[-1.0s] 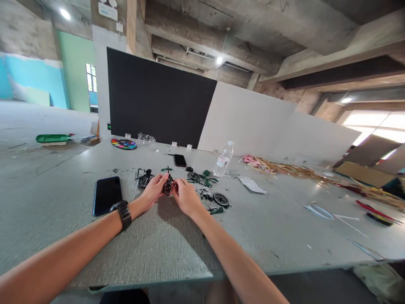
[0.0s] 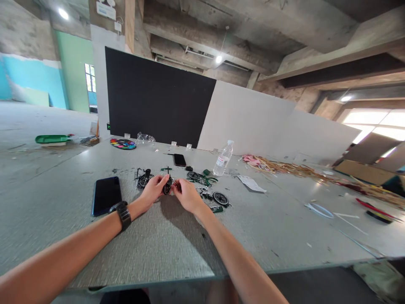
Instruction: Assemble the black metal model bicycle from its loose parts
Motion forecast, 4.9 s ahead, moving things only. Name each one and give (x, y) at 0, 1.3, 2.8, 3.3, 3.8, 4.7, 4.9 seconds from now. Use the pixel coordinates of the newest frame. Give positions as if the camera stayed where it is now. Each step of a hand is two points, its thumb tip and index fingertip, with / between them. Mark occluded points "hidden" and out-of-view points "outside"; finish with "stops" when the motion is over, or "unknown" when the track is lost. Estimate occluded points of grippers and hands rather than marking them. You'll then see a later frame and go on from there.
black spoked model bicycle wheel: (166, 187) (166, 187) hidden hidden hidden (159, 182) (159, 181)
right hand: (173, 187)/(172, 188) (184, 191)/(183, 191) (202, 183)/(199, 186) (198, 183)/(195, 187) (186, 184)/(185, 185) (172, 195)/(172, 197) (174, 194)/(175, 198)

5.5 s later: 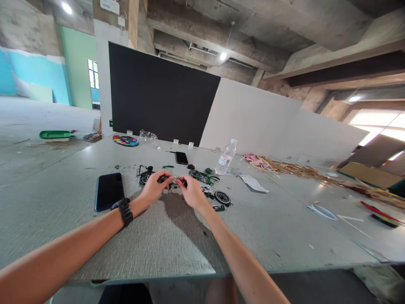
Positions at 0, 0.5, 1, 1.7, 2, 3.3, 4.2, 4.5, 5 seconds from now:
black spoked model bicycle wheel: (163, 179) (165, 183) (166, 184) (166, 185) (166, 182) (166, 185) stops
left hand: (175, 177)/(173, 180) (177, 183)/(176, 186) (179, 185)/(177, 188) (180, 186)/(177, 190) (177, 182)/(175, 185) (163, 168)/(177, 175) (165, 168)/(177, 176) (167, 170)/(178, 177) (168, 173)/(177, 175)
right hand: (177, 179)/(177, 184) (178, 178)/(179, 178) (178, 180)/(179, 179) (178, 180)/(179, 177) (177, 180)/(179, 177) (168, 188)/(170, 188) stops

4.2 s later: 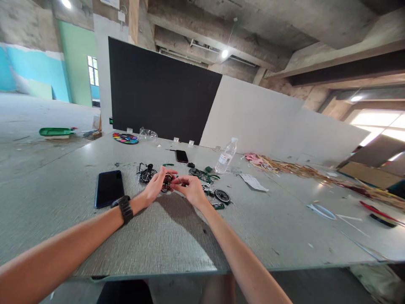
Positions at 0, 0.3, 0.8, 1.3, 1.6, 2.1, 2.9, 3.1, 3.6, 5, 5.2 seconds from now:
black spoked model bicycle wheel: (166, 182) (168, 182) (169, 183) (170, 183) (175, 181) (182, 174) (183, 173) (183, 173) (180, 175) (177, 179) (177, 179)
left hand: (165, 166)/(178, 174) (167, 168)/(178, 175) (168, 170)/(178, 173) (168, 171)/(177, 168) (172, 173)/(180, 170) (169, 171)/(171, 177) (168, 186)/(170, 187) (168, 181)/(171, 182) (173, 174)/(172, 178) (174, 178)/(176, 178) (174, 177)/(176, 178)
right hand: (169, 185)/(170, 186) (169, 184)/(171, 188) (169, 186)/(172, 185) (169, 187)/(169, 176) (168, 189)/(170, 178) (179, 176)/(182, 171) (181, 174)/(185, 170) (181, 174)/(185, 170) (178, 177)/(181, 171) stops

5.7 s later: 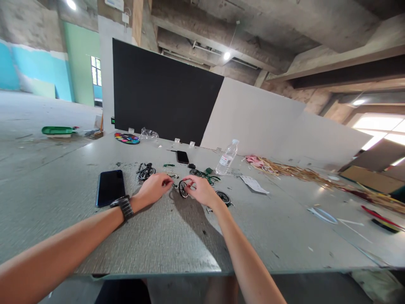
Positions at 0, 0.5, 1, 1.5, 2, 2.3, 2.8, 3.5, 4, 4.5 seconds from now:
black spoked model bicycle wheel: (184, 189) (182, 194) (182, 194) (183, 194) (186, 191) (183, 186) (179, 185) (180, 182) (176, 183) (176, 181)
left hand: (172, 182)/(173, 185) (171, 181)/(174, 176) (168, 183)/(172, 179) (166, 180)/(169, 174) (168, 174)/(171, 172) (173, 175)/(169, 171) (176, 176)/(175, 175) (177, 179)/(171, 176) (176, 180)/(172, 176) (172, 179)/(172, 177)
right hand: (186, 188)/(182, 181) (184, 193)/(180, 189) (184, 192)/(180, 190) (185, 192)/(181, 189) (187, 189)/(182, 186) (186, 186)/(182, 178) (181, 186)/(180, 176) (183, 185)/(182, 175) (177, 184)/(179, 174) (175, 184)/(179, 176)

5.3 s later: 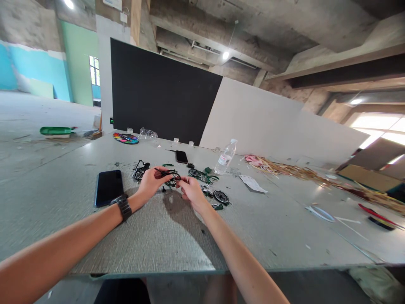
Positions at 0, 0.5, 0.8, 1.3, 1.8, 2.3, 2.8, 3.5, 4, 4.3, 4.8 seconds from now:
left hand: (173, 176)/(169, 172) (174, 178)/(172, 174) (176, 178)/(176, 175) (175, 174)/(173, 175) (174, 173)/(171, 174) (174, 174)/(171, 174) (175, 175)/(171, 175) (176, 177)/(173, 177) (176, 178)/(174, 177) (177, 177)/(176, 178) (177, 179)/(178, 181)
right hand: (176, 182)/(174, 180) (180, 179)/(180, 179) (182, 180)/(182, 179) (180, 180)/(178, 179) (177, 179)/(180, 173) (176, 179)/(179, 175) (177, 181)/(176, 176) (176, 181)/(176, 179) (178, 178)/(180, 178) stops

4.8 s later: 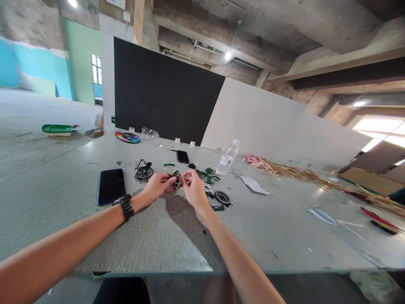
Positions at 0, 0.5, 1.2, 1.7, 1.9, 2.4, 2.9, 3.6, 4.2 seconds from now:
left hand: (178, 179)/(179, 181) (179, 180)/(179, 181) (177, 174)/(178, 180) (176, 175)/(178, 178) (176, 175)/(178, 178) (178, 173)/(177, 180) (179, 177)/(178, 180) (180, 186)/(176, 176) (179, 186)/(179, 168)

